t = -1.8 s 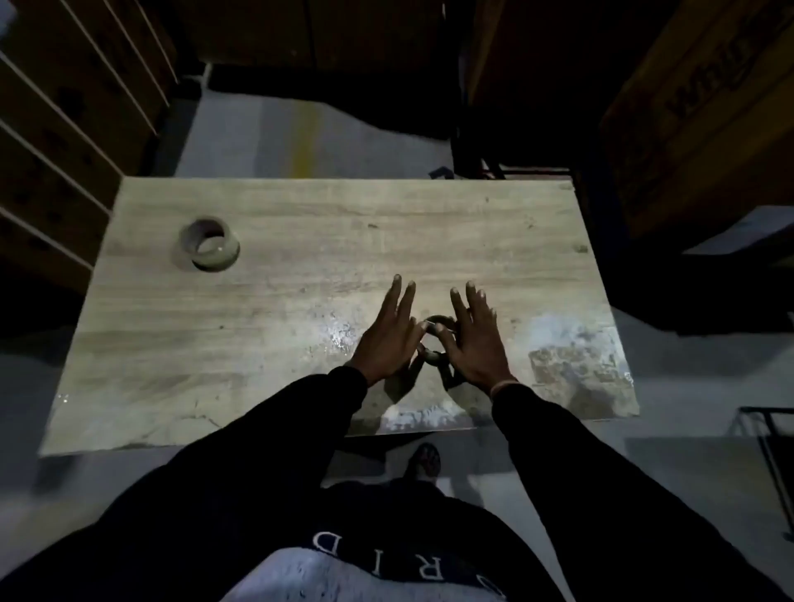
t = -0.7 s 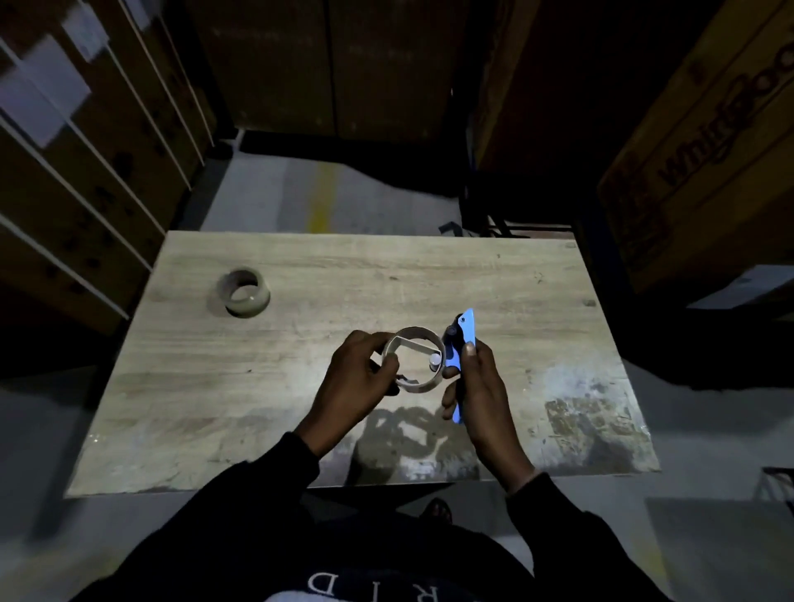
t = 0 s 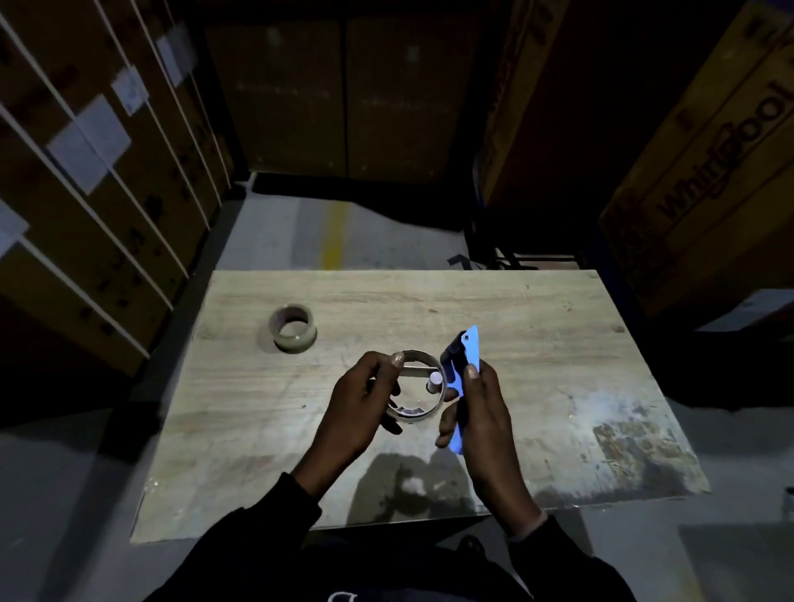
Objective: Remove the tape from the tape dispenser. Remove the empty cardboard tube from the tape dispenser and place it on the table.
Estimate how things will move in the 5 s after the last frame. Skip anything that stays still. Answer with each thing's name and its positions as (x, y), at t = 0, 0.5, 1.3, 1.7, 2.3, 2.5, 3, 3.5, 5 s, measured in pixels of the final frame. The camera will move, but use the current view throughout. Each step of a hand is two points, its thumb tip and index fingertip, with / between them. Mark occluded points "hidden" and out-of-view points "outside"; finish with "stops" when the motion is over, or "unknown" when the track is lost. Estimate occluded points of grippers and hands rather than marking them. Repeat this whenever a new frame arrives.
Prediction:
blue tape dispenser: (454, 384) (456, 381) (592, 336) (604, 307) (602, 334) (610, 340) (601, 330) (547, 314) (372, 335)
empty cardboard tube: (413, 385) (418, 381) (549, 338) (565, 310) (519, 290) (511, 290) stops
left hand: (397, 356)/(400, 379) (396, 353)/(400, 376) (538, 311)/(531, 337) (557, 287)/(552, 305) (508, 281)/(503, 295) (503, 289)/(497, 293) (510, 286)/(494, 290) (507, 310)/(505, 315) (285, 333)/(278, 337)
right hand: (468, 365)/(451, 362) (476, 370)/(461, 356) (602, 324)/(582, 318) (611, 294)/(597, 291) (617, 328)/(606, 328) (621, 338)/(609, 334) (616, 330)/(601, 326) (561, 308)/(549, 301) (392, 328)/(389, 327)

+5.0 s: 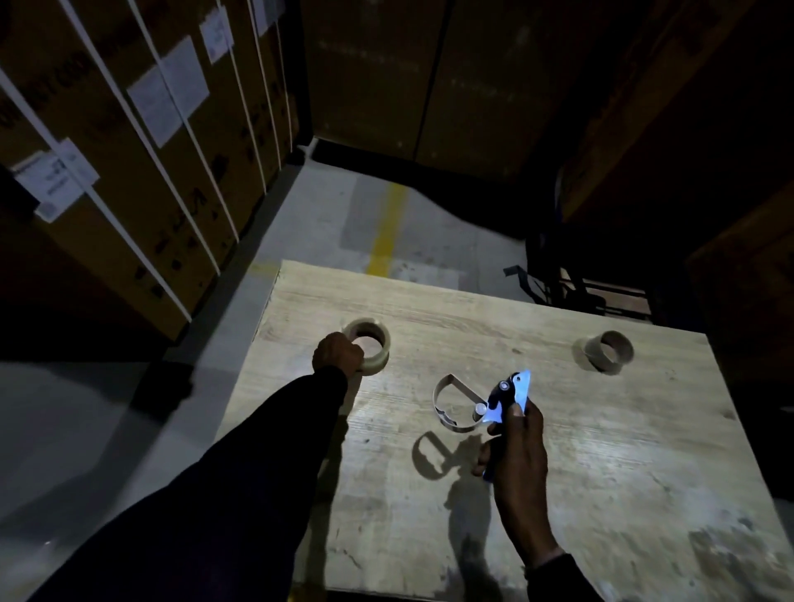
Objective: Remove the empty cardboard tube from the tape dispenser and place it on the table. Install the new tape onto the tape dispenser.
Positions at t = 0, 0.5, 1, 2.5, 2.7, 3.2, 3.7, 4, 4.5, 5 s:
blue tape dispenser: (491, 410) (486, 411) (489, 417) (476, 420) (478, 424) (426, 452) (425, 503) (426, 513) (420, 505) (408, 509)
roll of clear tape: (366, 344) (391, 400) (446, 413) (429, 403) (431, 399) (427, 389) (443, 435) (448, 443) (444, 444) (443, 447)
left hand: (357, 352)/(346, 352) (370, 396)/(381, 387) (430, 385)/(424, 408) (408, 380)/(426, 388) (392, 379)/(419, 374) (409, 347)/(440, 367) (431, 381)/(457, 402) (444, 380)/(462, 413) (425, 408)/(451, 429) (431, 390)/(443, 414)
right hand: (516, 405)/(503, 395) (507, 403)/(503, 392) (497, 417)/(496, 401) (452, 431)/(477, 404) (441, 434)/(483, 412) (472, 443)/(467, 427) (471, 401)/(470, 401) (485, 391)/(482, 402) (486, 408)/(477, 414) (481, 402)/(474, 409)

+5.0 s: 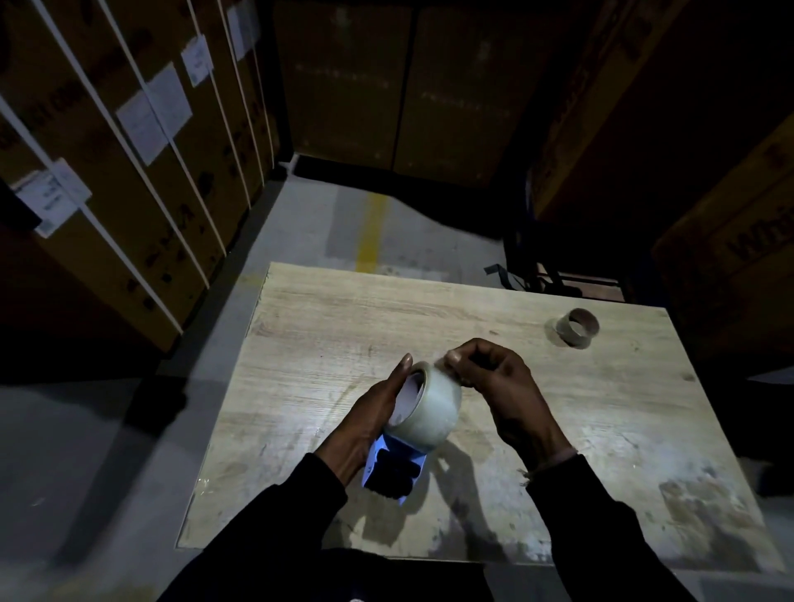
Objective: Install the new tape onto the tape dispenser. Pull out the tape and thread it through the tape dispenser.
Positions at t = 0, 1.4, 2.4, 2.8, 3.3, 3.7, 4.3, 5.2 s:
blue tape dispenser: (396, 462) (386, 458) (381, 467) (390, 462) (386, 469) (385, 476) (382, 475) (391, 471)
roll of clear tape: (423, 405) (406, 403) (408, 411) (402, 408) (413, 411) (419, 417) (416, 418) (417, 411)
left hand: (410, 356)/(423, 378) (391, 361)/(412, 383) (398, 361)/(415, 390) (390, 370)/(408, 388) (403, 365)/(421, 395) (413, 363)/(435, 399) (416, 368)/(430, 412) (403, 364)/(425, 397)
right hand: (453, 359)/(448, 367) (455, 359)/(449, 368) (460, 354)/(454, 365) (441, 377)/(439, 389) (462, 356)/(460, 367) (471, 346)/(463, 352) (448, 358)/(447, 365) (467, 332)/(463, 342)

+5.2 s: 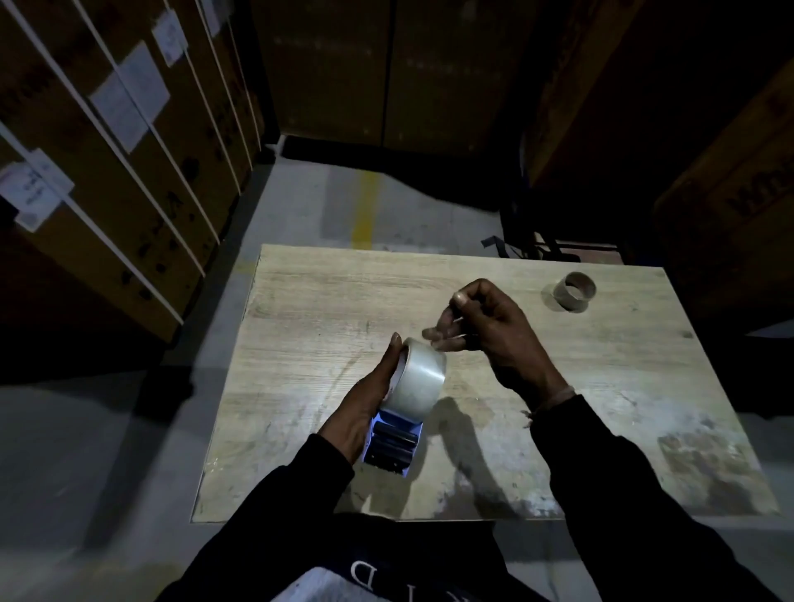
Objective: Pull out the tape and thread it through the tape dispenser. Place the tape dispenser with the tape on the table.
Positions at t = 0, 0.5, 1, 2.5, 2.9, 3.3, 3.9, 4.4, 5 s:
blue tape dispenser: (392, 437) (389, 439) (394, 411) (398, 367) (404, 362) (406, 365) (414, 370) (436, 370) (464, 398)
roll of clear tape: (414, 379) (415, 382) (397, 363) (389, 334) (391, 338) (390, 341) (398, 342) (401, 346) (433, 413)
left hand: (398, 333)/(422, 365) (400, 335)/(421, 362) (359, 341)/(391, 339) (353, 334)/(396, 344) (356, 343)/(400, 355) (356, 347)/(396, 355) (361, 347)/(408, 354) (374, 349)/(407, 351) (431, 378)/(434, 392)
right hand: (458, 296)/(455, 306) (453, 304)/(453, 319) (436, 334)/(442, 339) (445, 403)/(426, 407) (451, 377)/(435, 367) (430, 380)/(443, 403) (409, 401)/(444, 393) (433, 368)/(464, 349) (468, 371)/(456, 385)

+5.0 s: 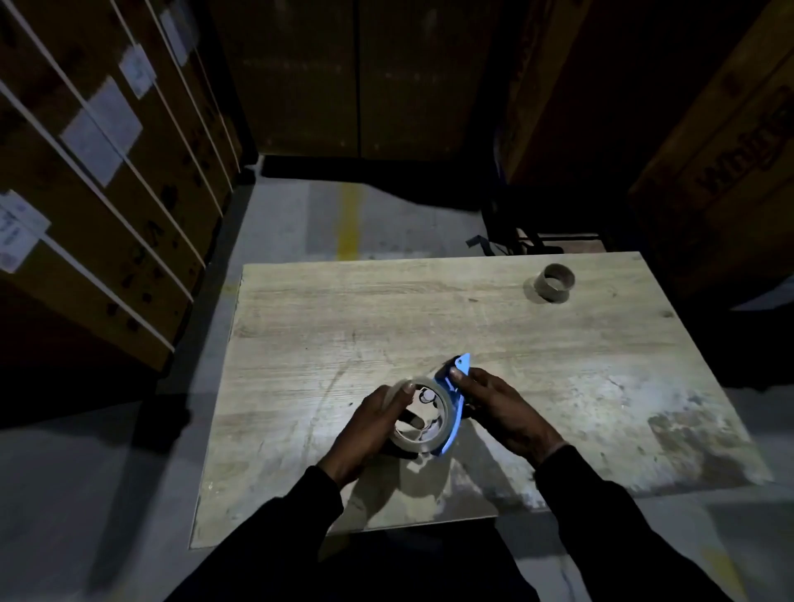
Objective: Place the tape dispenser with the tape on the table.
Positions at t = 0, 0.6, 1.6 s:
blue tape dispenser: (449, 397) (476, 383) (485, 409)
roll of clear tape: (418, 415) (465, 404) (480, 428)
left hand: (413, 380)/(418, 393) (455, 382)/(458, 405) (461, 418)/(453, 431)
right hand: (449, 370)/(440, 384) (490, 369)/(486, 376) (503, 408)/(497, 418)

